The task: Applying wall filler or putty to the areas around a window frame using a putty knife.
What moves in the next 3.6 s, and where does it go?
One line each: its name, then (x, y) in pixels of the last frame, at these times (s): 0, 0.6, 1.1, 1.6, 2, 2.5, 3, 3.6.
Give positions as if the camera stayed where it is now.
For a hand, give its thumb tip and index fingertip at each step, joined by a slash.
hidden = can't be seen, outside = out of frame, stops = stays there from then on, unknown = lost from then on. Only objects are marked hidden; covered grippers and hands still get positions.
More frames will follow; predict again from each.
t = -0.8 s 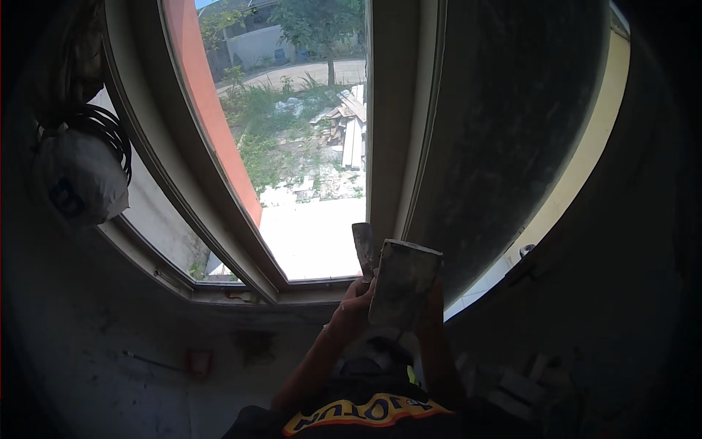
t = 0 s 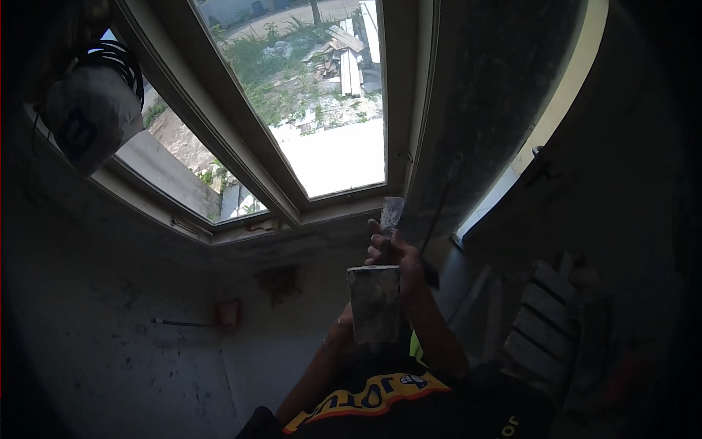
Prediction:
wide rectangular metal scraper: (374, 303) (294, 327) (324, 357) (346, 351) (341, 347) (336, 331) (329, 323) (331, 349)
narrow putty knife: (389, 225) (329, 364) (368, 362) (361, 383) (377, 374) (357, 373) (374, 368) (362, 374)
left hand: (359, 310)/(376, 294) (285, 337)/(296, 317) (317, 366)/(329, 342) (337, 363)/(344, 336) (334, 358)/(340, 329) (329, 342)/(333, 331) (322, 330)/(321, 321) (322, 348)/(331, 337)
right hand: (395, 232)/(372, 227) (333, 378)/(338, 359) (362, 379)/(375, 360) (359, 390)/(362, 374) (382, 387)/(389, 369) (359, 386)/(367, 371) (377, 387)/(390, 367) (386, 381)/(366, 371)

